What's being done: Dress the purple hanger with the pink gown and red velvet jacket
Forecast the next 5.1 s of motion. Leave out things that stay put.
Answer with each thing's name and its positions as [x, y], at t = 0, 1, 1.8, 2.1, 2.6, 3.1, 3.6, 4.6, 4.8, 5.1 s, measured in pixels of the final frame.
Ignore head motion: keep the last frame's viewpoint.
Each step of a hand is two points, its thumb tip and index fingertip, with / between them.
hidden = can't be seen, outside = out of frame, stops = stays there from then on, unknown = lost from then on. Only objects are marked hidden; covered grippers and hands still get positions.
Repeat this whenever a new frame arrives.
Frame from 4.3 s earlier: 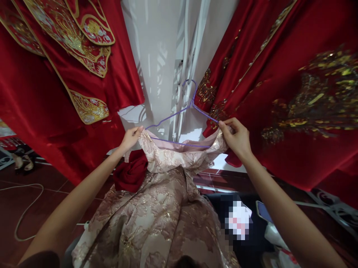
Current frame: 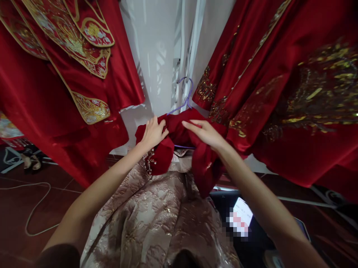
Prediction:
red velvet jacket: [178, 136] [179, 145] [179, 146] [178, 147] [178, 147] [177, 145] stops
left hand: [166, 130]/[164, 127] [174, 141]/[173, 137] [174, 146]/[174, 147] [175, 145]/[176, 146] [176, 148]/[176, 150] [175, 147]/[178, 149] [178, 156]/[181, 151] [162, 156]/[158, 151] [162, 156]/[161, 151] [162, 154]/[161, 150]
right hand: [185, 125]/[193, 133] [180, 147]/[180, 142] [178, 143]/[178, 140] [178, 144]/[179, 140] [179, 146]/[182, 140] [178, 152]/[184, 140] [185, 160]/[184, 153] [171, 161]/[175, 153] [167, 154]/[170, 147] [165, 152]/[166, 147]

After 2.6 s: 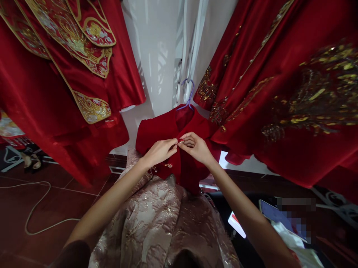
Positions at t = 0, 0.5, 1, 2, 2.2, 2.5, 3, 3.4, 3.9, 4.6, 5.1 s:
left hand: [176, 148]/[177, 150] [176, 147]/[179, 149] [179, 156]/[182, 151] [163, 156]/[159, 151] [162, 156]/[161, 151] [162, 154]/[162, 149] [162, 154]/[162, 151] [157, 175]/[156, 168] [159, 177]/[158, 169] [157, 175]/[156, 169] [158, 176]/[158, 172]
right hand: [180, 146]/[182, 140] [178, 152]/[185, 140] [185, 160]/[185, 153] [171, 161]/[175, 153] [168, 154]/[170, 147] [165, 152]/[166, 147] [165, 151]/[166, 146] [178, 168]/[177, 167] [172, 179]/[174, 176] [160, 172]/[161, 171] [162, 171]/[162, 171]

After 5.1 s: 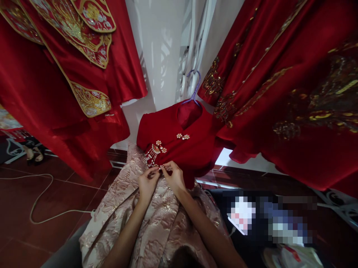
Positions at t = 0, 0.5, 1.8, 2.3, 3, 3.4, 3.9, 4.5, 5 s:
red velvet jacket: [179, 143] [180, 142] [180, 141] [181, 141] [183, 141] [184, 141] [183, 142] [180, 122] [184, 128]
left hand: [159, 172]/[159, 169] [160, 159]/[162, 155] [166, 157]/[165, 159] [165, 146]/[164, 149] [189, 139]/[186, 136] [188, 139]/[188, 139] [186, 137]/[191, 138] [154, 128]/[157, 107] [137, 118]/[142, 117]
right hand: [163, 168]/[164, 167] [173, 166]/[171, 164] [170, 173]/[174, 170] [173, 172]/[179, 172] [182, 182]/[188, 179] [184, 185]/[189, 180] [187, 140]/[190, 132] [189, 125]/[208, 123] [204, 130]/[219, 133]

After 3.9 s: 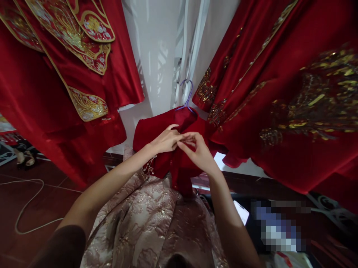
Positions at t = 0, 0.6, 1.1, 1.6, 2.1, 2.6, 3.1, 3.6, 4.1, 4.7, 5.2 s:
purple hanger: [186, 106] [186, 106] [186, 106] [186, 106] [186, 106] [186, 106] [186, 106] [186, 106] [186, 106] [186, 106] [180, 124]
pink brocade gown: [158, 221] [158, 221] [158, 221] [158, 221] [151, 209] [155, 210] [158, 209] [159, 219] [159, 216] [156, 216] [155, 217]
red velvet jacket: [176, 147] [174, 127] [177, 133] [175, 137] [128, 174] stops
left hand: [179, 142]/[184, 143] [149, 132]/[152, 113] [132, 123]/[137, 122] [128, 129]/[130, 128] [140, 150]/[141, 140] [150, 123]/[150, 130] [137, 134]/[131, 143] [181, 151]/[178, 154] [182, 159]/[178, 160] [176, 158]/[173, 160] [182, 161]/[179, 165]
right hand: [180, 145]/[183, 137] [183, 131]/[201, 128] [197, 136]/[211, 139] [203, 144]/[214, 144] [219, 130]/[217, 133] [222, 132]/[221, 131] [230, 140]/[230, 139] [212, 164]/[209, 163] [237, 145]/[237, 146] [234, 144]/[235, 144] [213, 131]/[212, 131]

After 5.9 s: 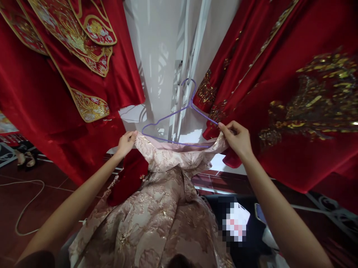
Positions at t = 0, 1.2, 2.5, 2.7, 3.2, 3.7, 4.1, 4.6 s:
red velvet jacket: [130, 175] [127, 168] [156, 145] [156, 145] [154, 142] [158, 140] [168, 137] [175, 137]
left hand: [137, 134]/[138, 140] [142, 165]/[149, 150] [167, 106]/[165, 111] [168, 112]/[164, 118] [161, 115]/[161, 120] [161, 116]/[160, 121] [161, 120]/[158, 123] [164, 123]/[162, 125]
right hand: [221, 125]/[225, 134] [216, 127]/[216, 127] [216, 128]/[214, 132] [201, 131]/[202, 137] [180, 131]/[173, 130] [181, 138]/[182, 132] [203, 127]/[208, 125] [221, 141]/[232, 143]

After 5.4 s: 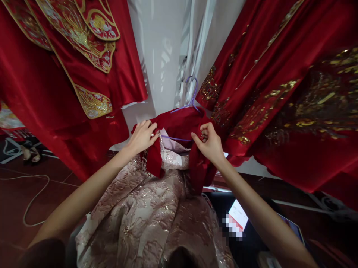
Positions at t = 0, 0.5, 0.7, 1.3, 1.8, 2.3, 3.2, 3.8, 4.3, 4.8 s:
red velvet jacket: [178, 130] [178, 142] [177, 142] [178, 144] [178, 144] [178, 145] [178, 145] [178, 143] [178, 145] [177, 146]
left hand: [157, 133]/[157, 131] [179, 149]/[180, 143] [175, 145]/[171, 138] [174, 149]/[176, 147] [177, 147]/[178, 148] [177, 149]/[177, 149] [179, 156]/[181, 150] [170, 155]/[172, 151] [174, 153]/[181, 151] [170, 153]/[165, 161]
right hand: [194, 134]/[201, 133] [178, 148]/[182, 143] [178, 150]/[180, 141] [179, 144]/[179, 142] [181, 145]/[180, 142] [181, 147]/[181, 142] [180, 154]/[182, 141] [186, 150]/[187, 138] [183, 152]/[185, 142] [173, 162]/[172, 158]

